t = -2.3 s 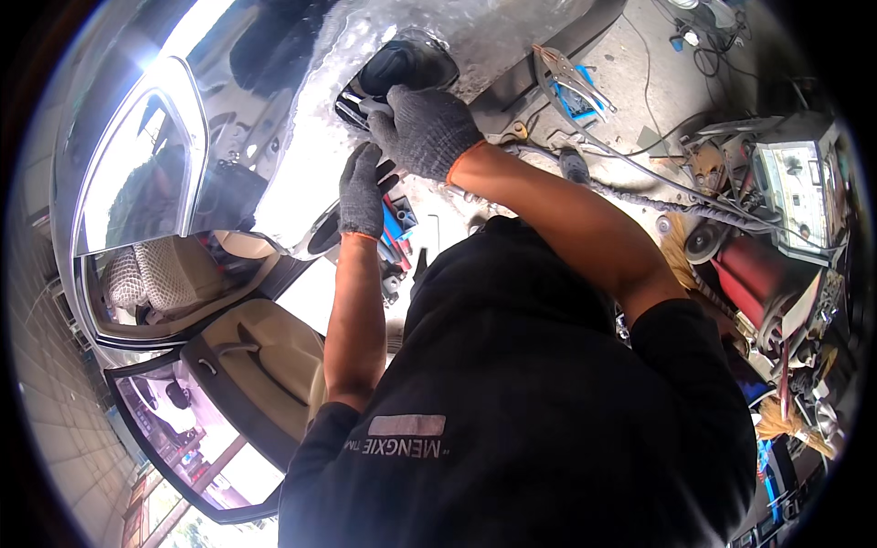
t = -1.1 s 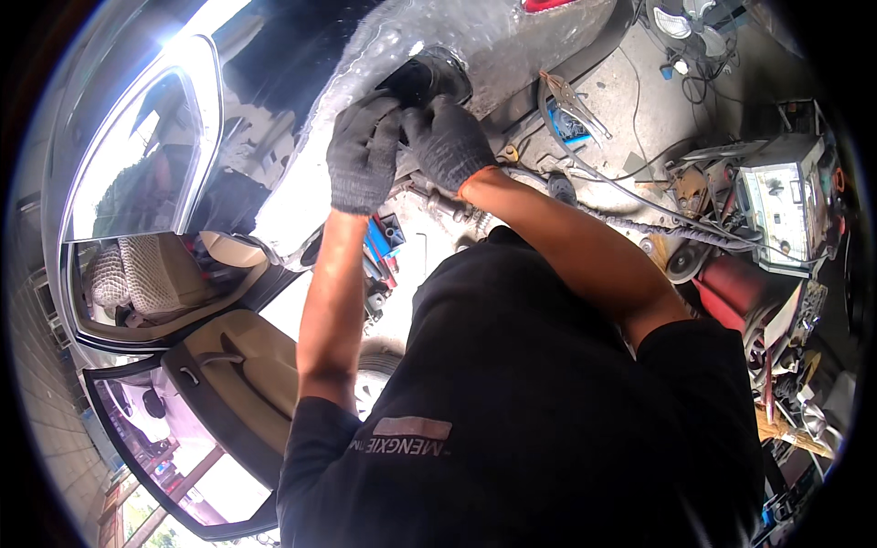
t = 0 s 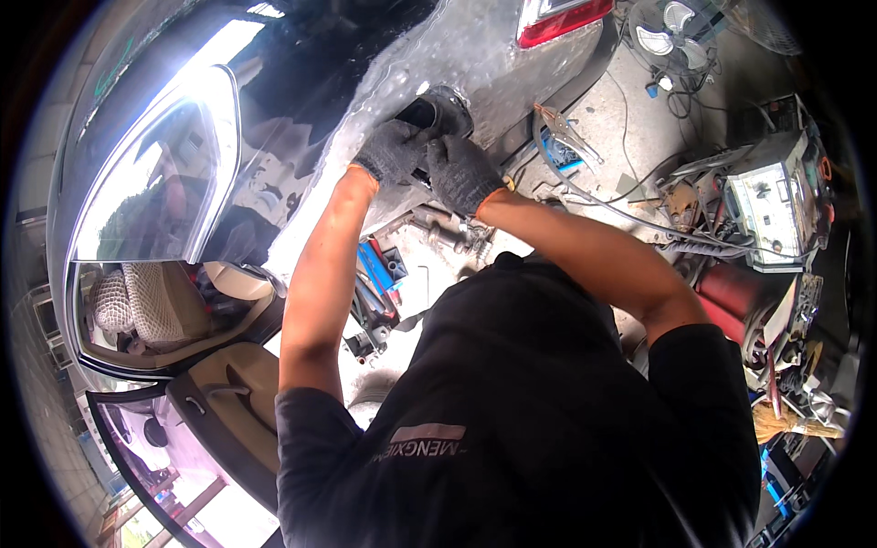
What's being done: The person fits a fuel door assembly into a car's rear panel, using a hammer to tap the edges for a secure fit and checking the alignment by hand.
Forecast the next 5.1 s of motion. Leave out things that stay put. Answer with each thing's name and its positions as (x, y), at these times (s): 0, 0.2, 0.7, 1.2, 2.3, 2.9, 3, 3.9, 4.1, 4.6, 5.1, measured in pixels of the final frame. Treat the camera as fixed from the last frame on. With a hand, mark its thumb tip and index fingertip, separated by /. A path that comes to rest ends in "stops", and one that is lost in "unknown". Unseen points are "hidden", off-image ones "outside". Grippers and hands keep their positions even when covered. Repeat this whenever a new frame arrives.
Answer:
black-handled screwdriver: (430, 142) (421, 142) (408, 156) (427, 156) (404, 153) (426, 150) (418, 151) (420, 150) (413, 150) (417, 149) (430, 142)
left hand: (433, 140)/(433, 142) (430, 138)/(427, 145) (371, 214)/(386, 217) (383, 254)/(396, 256) (405, 261)/(417, 265) (399, 290)/(410, 292) (400, 288)/(411, 290) (407, 293)/(418, 295) (404, 294)/(415, 296) (401, 280)/(412, 284) (432, 116)/(427, 115)
right hand: (430, 140)/(437, 155) (417, 161)/(431, 156) (420, 155)/(434, 160) (442, 142)/(442, 152) (416, 152)/(420, 142) (439, 149)/(448, 146) (433, 163)/(438, 139) (432, 162)/(434, 135) (421, 158)/(432, 140) (425, 147)/(439, 159) (421, 141)/(431, 150)

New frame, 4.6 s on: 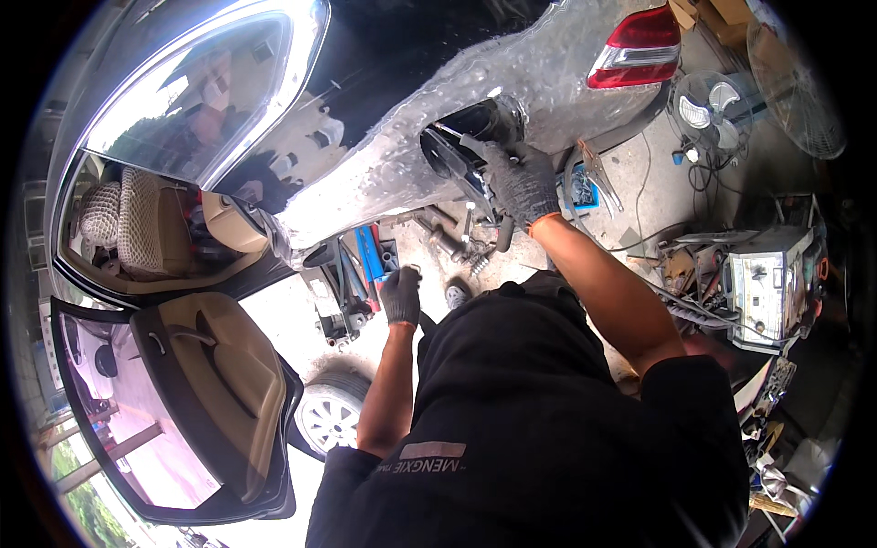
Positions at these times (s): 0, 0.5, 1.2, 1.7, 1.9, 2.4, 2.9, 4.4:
black-handled screwdriver: (473, 145) (487, 143) (495, 128) (508, 158) hidden hidden hidden hidden
left hand: (408, 268)/(417, 275) (496, 120)/(489, 117) (502, 124)/(492, 134) (505, 125)/(492, 127) stops
right hand: (483, 146)/(489, 161) (481, 139)/(484, 151) (492, 156)/(502, 150) (496, 153)/(497, 143) (500, 150)/(499, 136) (510, 150)/(518, 141) (507, 155)/(508, 144) (497, 152)/(502, 142)

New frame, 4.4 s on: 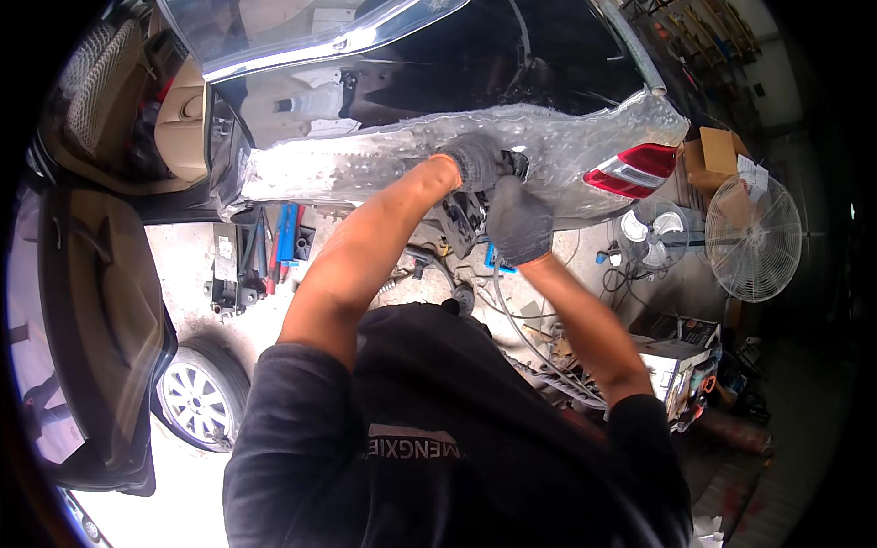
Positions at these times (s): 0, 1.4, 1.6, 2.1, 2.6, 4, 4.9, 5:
black-handled screwdriver: hidden (474, 179) (476, 182) (477, 183) (467, 192) (484, 192) (538, 285) (539, 289)
black fuel door: (459, 222) (459, 222) (459, 222) (452, 187) (443, 189) (448, 197) stops
left hand: (510, 174)/(493, 174) (401, 208)/(405, 208) (392, 214)/(397, 216) (455, 240)/(441, 202) (449, 238)/(441, 206) (441, 151)/(468, 163) (489, 242)/(505, 235) (481, 250)/(489, 239)
right hand: (492, 198)/(501, 192) (478, 193)/(491, 189) (489, 187)/(492, 190) (482, 195)/(487, 194) (462, 212)/(474, 199) (483, 204)/(484, 203) (545, 313)/(552, 289) (549, 316)/(558, 292)

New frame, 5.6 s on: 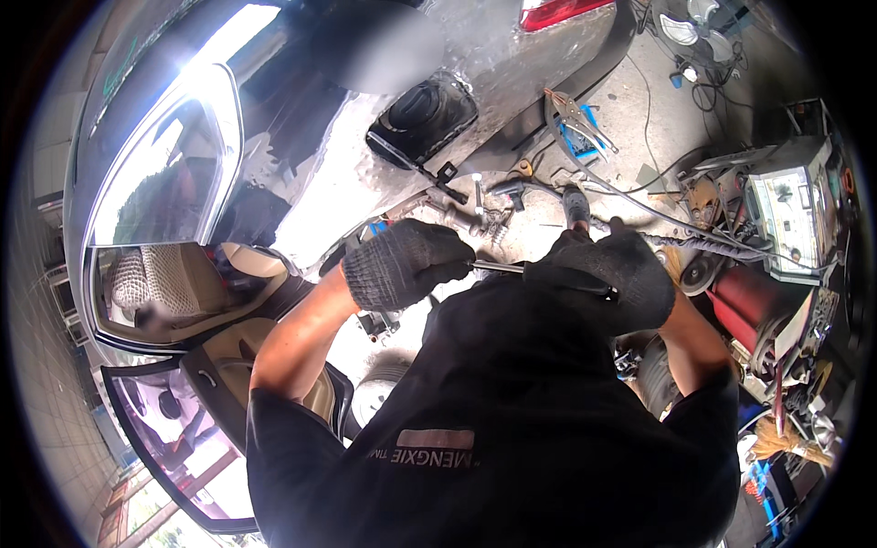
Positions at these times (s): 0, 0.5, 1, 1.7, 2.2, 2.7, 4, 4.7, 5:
black-handled screwdriver: (540, 274) (517, 193) (453, 178) (451, 176) (451, 177) (452, 186) (454, 180) (531, 132) outside
black fuel door: (417, 167) (417, 167) (407, 171) (407, 170) (408, 172) (407, 177) (417, 177) (425, 183) (425, 183)
left hand: (461, 272)/(463, 266) (431, 182)/(402, 171) (439, 180)/(408, 162) (441, 182)/(413, 158) (445, 193)/(419, 167) (423, 263)/(411, 254) (467, 204)/(466, 194) (440, 263)/(447, 260) (445, 242)/(451, 235)
right hand: (569, 296)/(561, 272) (526, 218)/(523, 200) (461, 189)/(452, 177) (460, 180)/(458, 180) (459, 194)/(459, 182) (458, 195)/(462, 191) (459, 193)/(445, 173) (545, 154)/(541, 134) outside

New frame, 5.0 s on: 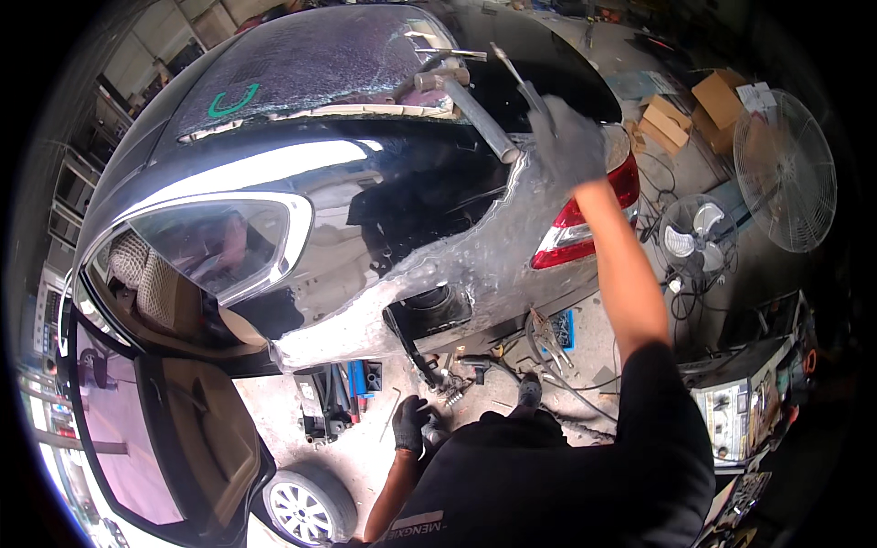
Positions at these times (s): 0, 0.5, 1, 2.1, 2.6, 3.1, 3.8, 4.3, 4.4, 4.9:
black-handled screwdriver: (528, 93) (489, 78) hidden hidden hidden hidden hidden hidden hidden hidden
black fuel door: (414, 349) (426, 319) stops
left hand: (410, 400)/(416, 395) (512, 334)/(470, 322) (448, 320)/(411, 300) (378, 303)/(361, 260) unknown
right hand: (536, 114)/(545, 112) (508, 86)/(528, 69) (529, 119)/(537, 102) (539, 175)/(568, 152) (538, 176)/(568, 153) (504, 261)/(526, 235) (462, 300)/(460, 280) (466, 300)/(475, 289) stops

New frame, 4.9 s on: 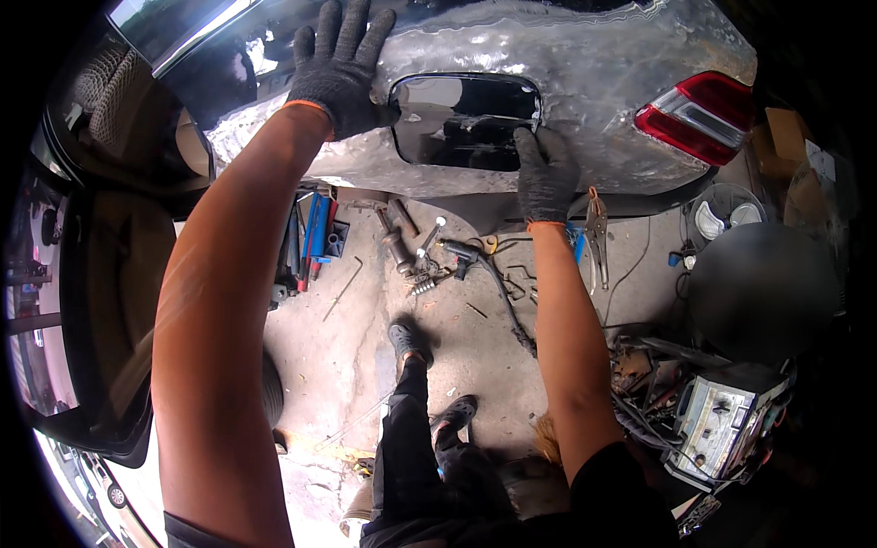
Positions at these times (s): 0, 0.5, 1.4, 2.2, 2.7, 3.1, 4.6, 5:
left hand: (395, 101)/(382, 6) (381, 105)/outside (380, 117)/(385, 4) (387, 135)/(387, 38) (354, 140)/(346, 31) (527, 186)/(542, 93) (357, 415)/(357, 412) (380, 375)/(378, 366)
right hand: (517, 135)/(526, 132) (515, 144)/(538, 139) (504, 149)/(538, 140) (496, 177)/(540, 148) (436, 324)/(446, 315) (620, 420)/(613, 420) (503, 394)/(504, 399) (425, 263)/(438, 267)

